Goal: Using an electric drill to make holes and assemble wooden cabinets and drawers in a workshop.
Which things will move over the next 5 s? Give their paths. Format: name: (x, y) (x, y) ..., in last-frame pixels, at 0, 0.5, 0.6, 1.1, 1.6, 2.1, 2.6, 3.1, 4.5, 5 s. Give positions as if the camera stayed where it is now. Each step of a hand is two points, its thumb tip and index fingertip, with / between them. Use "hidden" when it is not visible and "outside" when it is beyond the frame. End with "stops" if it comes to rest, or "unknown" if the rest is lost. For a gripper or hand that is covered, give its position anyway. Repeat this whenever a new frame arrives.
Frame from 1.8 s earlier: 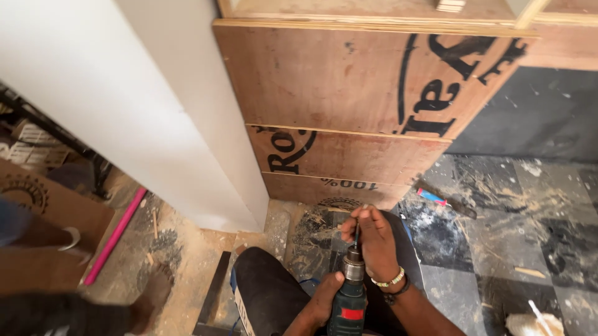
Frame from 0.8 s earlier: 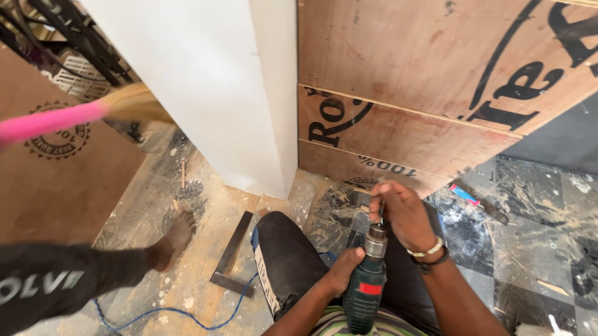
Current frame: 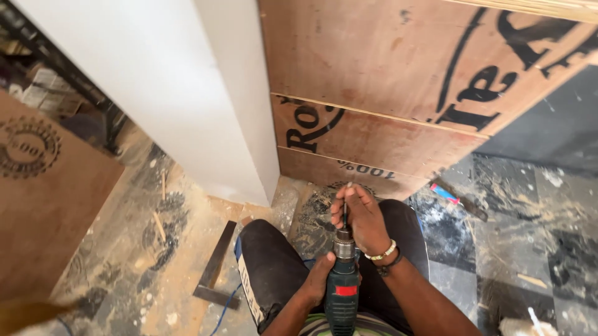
dark green electric drill: (344, 282) (353, 280) (354, 280) (337, 284) (331, 298) (325, 290) (300, 305) (246, 280) (217, 133) (212, 189)
metal screw: (349, 188) (355, 180) (356, 180) (329, 192) (320, 209) (314, 203) (241, 236) (140, 226) (195, 60) (197, 78)
left hand: (330, 249)/(355, 264) (342, 252)/(360, 266) (343, 251)/(361, 265) (313, 250)/(343, 252) (296, 205)/(312, 196) (308, 204)/(319, 210) (238, 239)/(254, 242) (138, 231)/(152, 226) (189, 60)/(209, 80) (189, 77)/(205, 96)
right hand: (350, 189)/(339, 196) (359, 183)/(349, 192) (359, 183)/(349, 193) (334, 201)/(326, 211) (327, 217)/(318, 231) (325, 238)/(319, 236) (311, 318)/(299, 292) (337, 319)/(264, 256) unknown

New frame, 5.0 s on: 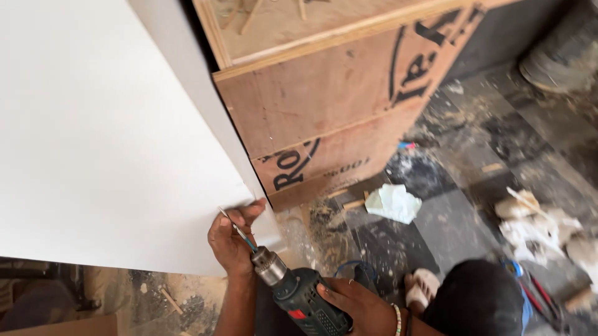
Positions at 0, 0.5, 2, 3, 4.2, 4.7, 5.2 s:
dark green electric drill: (301, 299) (345, 290) (325, 235) (331, 237) (334, 247) (329, 240) (329, 237)
metal screw: (226, 216) (309, 193) (290, 143) (299, 142) (300, 160) (294, 149) (297, 141)
left hand: (221, 220)/(241, 226) (309, 202)/(320, 194) (310, 170)/(293, 145) (316, 171)/(299, 144) (318, 185)/(299, 162) (311, 174)/(293, 151) (315, 171)/(296, 147)

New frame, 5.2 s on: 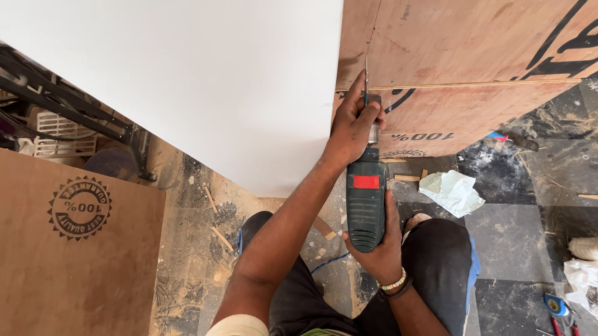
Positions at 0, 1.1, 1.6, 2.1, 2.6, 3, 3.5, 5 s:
left hand: (375, 105)/(363, 71) (381, 101)/(370, 67) (378, 104)/(366, 71) (378, 105)/(368, 74) (382, 103)/(370, 73) (397, 183)/(349, 135) (394, 188)/(361, 153) (393, 189)/(363, 155)

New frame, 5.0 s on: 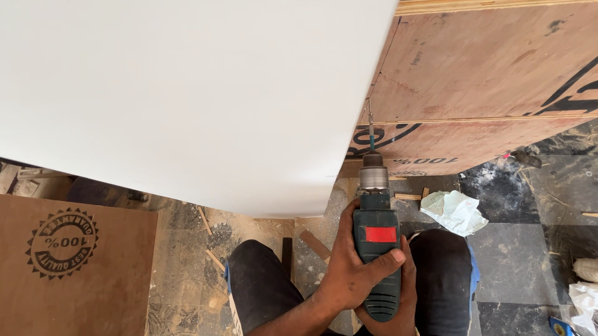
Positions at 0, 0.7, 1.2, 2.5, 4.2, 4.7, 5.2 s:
dark green electric drill: (377, 233) (378, 232) (382, 234) (371, 219) (339, 279) (361, 311) outside
plywood drawer with white interior: (486, 65) (486, 65) (486, 65) (486, 65) (553, 97) outside hidden
left hand: (401, 253)/(364, 201) (400, 252)/(366, 201) (402, 252)/(370, 203) (387, 225)/(380, 199) (352, 286)/(347, 278) unknown
right hand: (349, 291)/(407, 241) (352, 291)/(409, 239) (361, 293)/(411, 239) (362, 279)/(408, 214) (514, 176)/(574, 118) (542, 71)/outside outside

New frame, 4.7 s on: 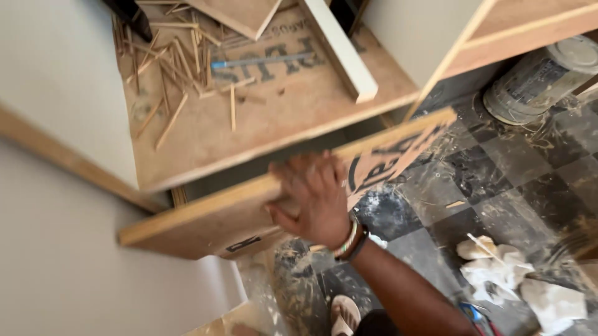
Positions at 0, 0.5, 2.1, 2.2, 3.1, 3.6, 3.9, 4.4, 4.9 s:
plywood drawer with white interior: (290, 191) (193, 31) hidden hidden (315, 157) (324, 153) (312, 146) (282, 137) (278, 151)
right hand: (268, 207)/(276, 163) (226, 223)/(210, 130) unknown

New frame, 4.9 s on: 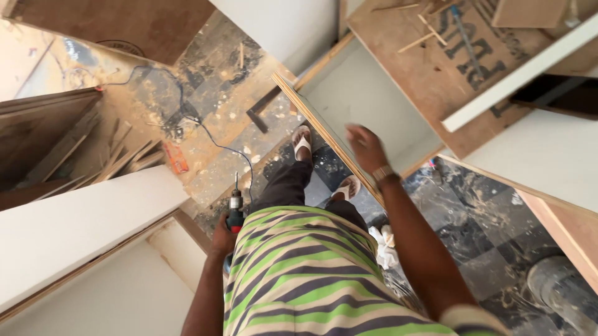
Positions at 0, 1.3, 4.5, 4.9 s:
dark green electric drill: (235, 223) (225, 195) (257, 178) (257, 178)
left hand: (249, 228)/(230, 212) (232, 206)/(226, 185) (294, 174)/(285, 167) (255, 165)/(259, 159)
right hand: (348, 134)/(347, 127) (349, 155)/(350, 144) (355, 220)/(358, 218) (312, 223)/(318, 208)

